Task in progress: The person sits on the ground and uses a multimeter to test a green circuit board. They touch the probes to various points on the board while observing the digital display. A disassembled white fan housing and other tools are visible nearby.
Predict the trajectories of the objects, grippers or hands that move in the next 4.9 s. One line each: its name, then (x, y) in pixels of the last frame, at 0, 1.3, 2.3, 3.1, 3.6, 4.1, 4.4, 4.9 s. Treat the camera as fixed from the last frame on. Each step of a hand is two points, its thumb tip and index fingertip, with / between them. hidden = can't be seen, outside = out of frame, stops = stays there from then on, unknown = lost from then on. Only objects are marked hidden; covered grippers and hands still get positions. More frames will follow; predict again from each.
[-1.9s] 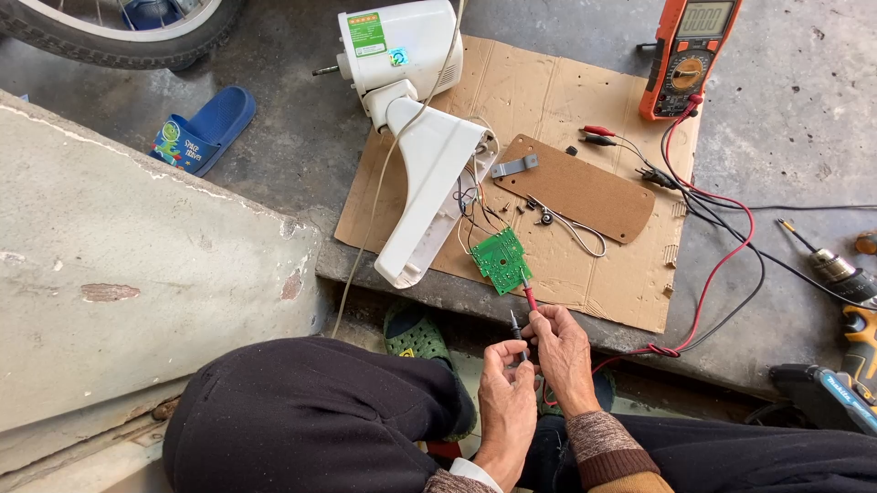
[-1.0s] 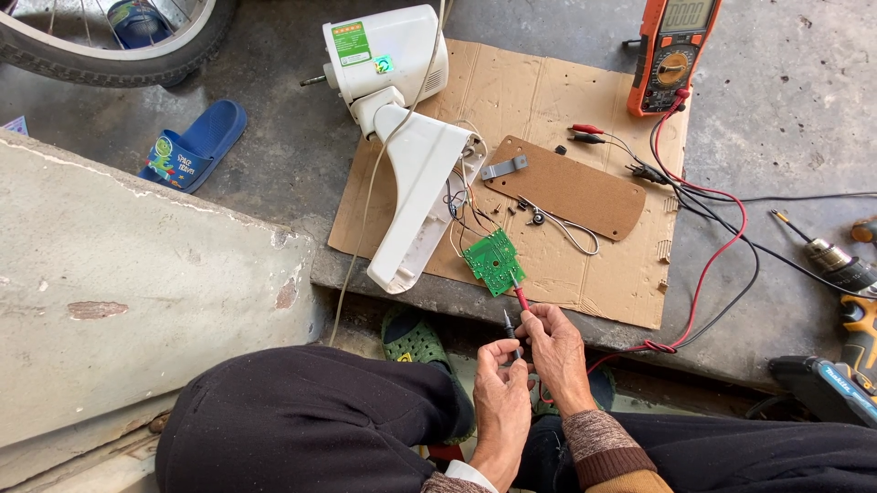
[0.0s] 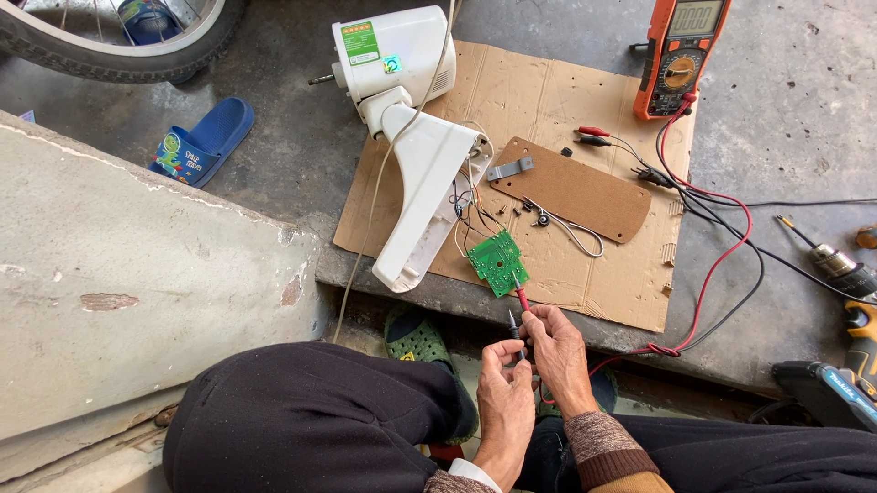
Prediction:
black multimeter probe: (515, 334) (514, 333) (473, 286) (489, 305) stops
left hand: (524, 364)/(522, 346) (521, 364)/(520, 346) (472, 304)/(463, 296) (488, 321)/(484, 316) stops
right hand: (527, 316)/(521, 319) (525, 316)/(520, 319) (546, 316)/(543, 313) (542, 311)/(542, 310) stops

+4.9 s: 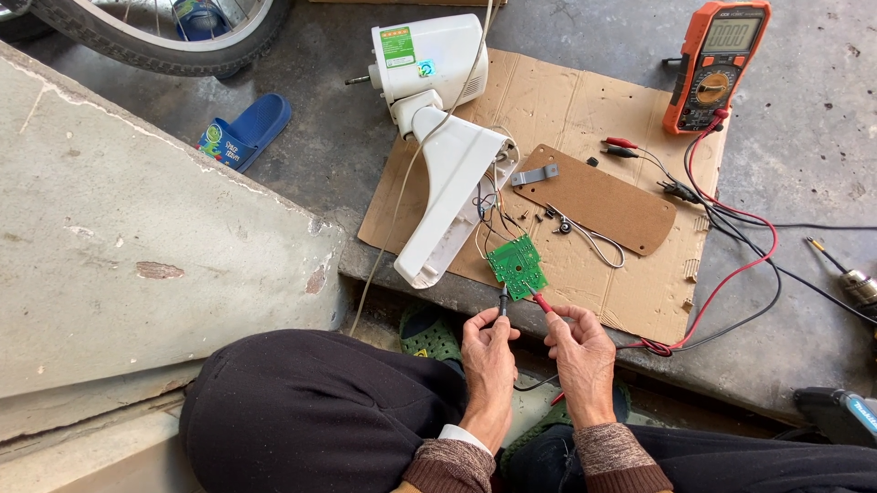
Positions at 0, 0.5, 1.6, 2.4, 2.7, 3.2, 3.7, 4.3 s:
right hand: (552, 316)/(550, 312) (544, 302)/(539, 295) stops

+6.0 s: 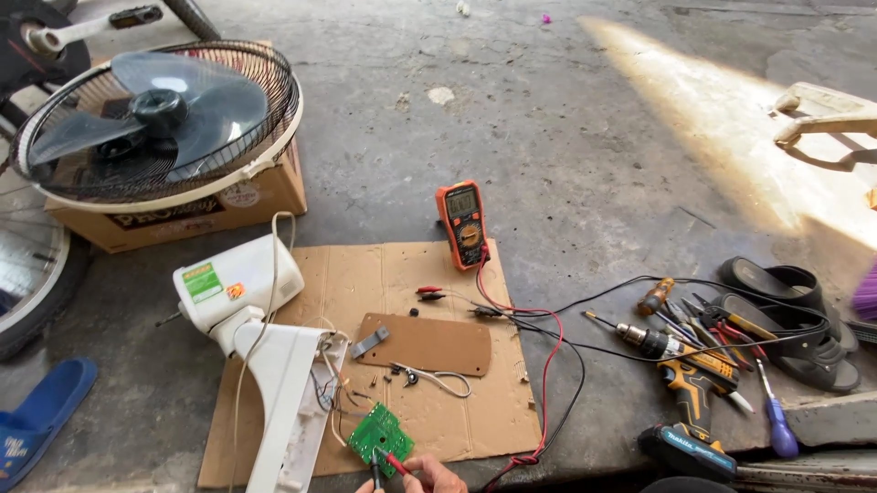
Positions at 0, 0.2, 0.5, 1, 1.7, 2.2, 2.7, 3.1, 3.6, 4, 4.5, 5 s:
left hand: (375, 456)/(371, 446) outside/(376, 485) outside/(372, 490) outside/(371, 491) outside/(371, 490) outside/(370, 490) outside stops

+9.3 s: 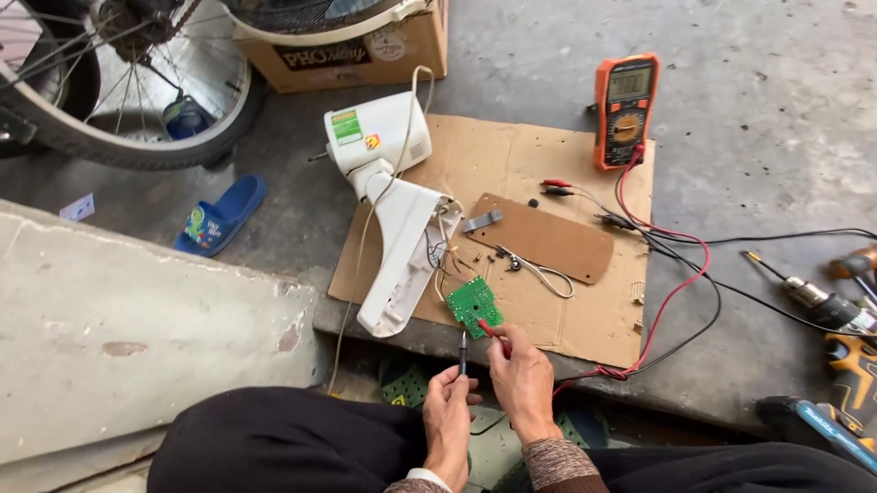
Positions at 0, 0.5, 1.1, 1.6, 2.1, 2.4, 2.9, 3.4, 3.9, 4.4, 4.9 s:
red multimeter probe: (492, 333) (486, 336) (483, 333) (500, 327) (503, 328) (502, 327) (496, 327) (482, 312) (462, 313) (467, 317) (482, 304)
black multimeter probe: (462, 359) (448, 349) (446, 348) (449, 346) (436, 334) (434, 335) (433, 332) (419, 331) (413, 333) (423, 328) (433, 322)
left hand: (462, 379)/(463, 369) (449, 370)/(451, 360) (445, 369)/(448, 359) (447, 365)/(452, 356) (434, 349)/(438, 345) (433, 352)/(438, 346) (430, 347)/(436, 342) (417, 347)/(422, 340) (412, 350)/(417, 341) (423, 344)/(427, 335) (430, 334)/(432, 329)
right hand: (497, 344)/(492, 335) (493, 347)/(490, 341) (487, 345)/(484, 342) (505, 341)/(505, 332) (507, 339)/(507, 330) (507, 339)/(506, 330) (504, 341)/(502, 333) (489, 327)/(488, 319) (471, 322)/(469, 317) (475, 326)/(473, 321) (490, 315)/(486, 307)

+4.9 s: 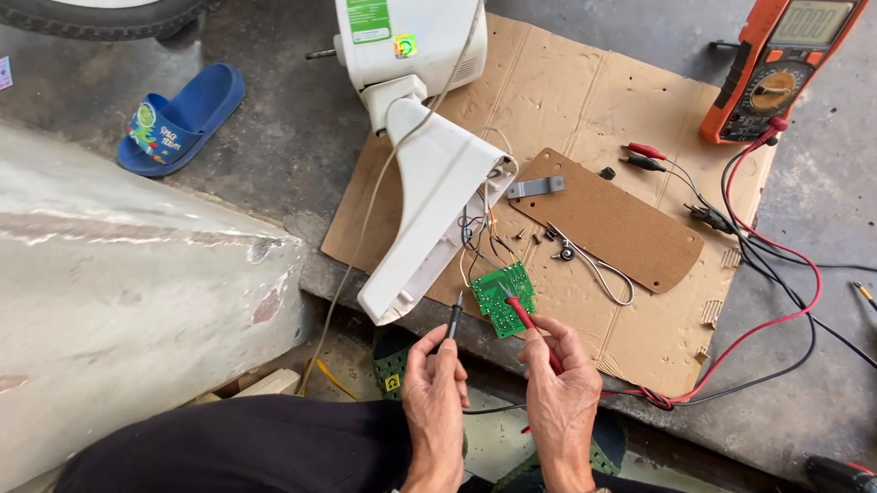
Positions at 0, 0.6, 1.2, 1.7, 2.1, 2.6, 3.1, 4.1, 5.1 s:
red multimeter probe: (523, 316) (523, 309) (526, 307) (521, 342) (517, 357) (517, 357) (521, 355) (520, 351) (515, 340)
black multimeter probe: (452, 322) (458, 316) (452, 316) (445, 334) (448, 344) (454, 346) (454, 345) (456, 343) (457, 338)
left hand: (448, 342)/(449, 328) (451, 336)/(452, 325) (446, 338)/(449, 325) (439, 360)/(446, 341) (443, 366)/(448, 347) (447, 369)/(453, 350) (448, 369)/(454, 351) (449, 366)/(454, 347) (450, 360)/(455, 341)
right hand: (534, 335)/(528, 320) (530, 325)/(528, 317) (535, 326)/(532, 313) (531, 361)/(529, 347) (528, 377)/(523, 362) (528, 374)/(523, 362) (530, 374)/(527, 361) (532, 370)/(528, 358) (527, 359)/(522, 350)

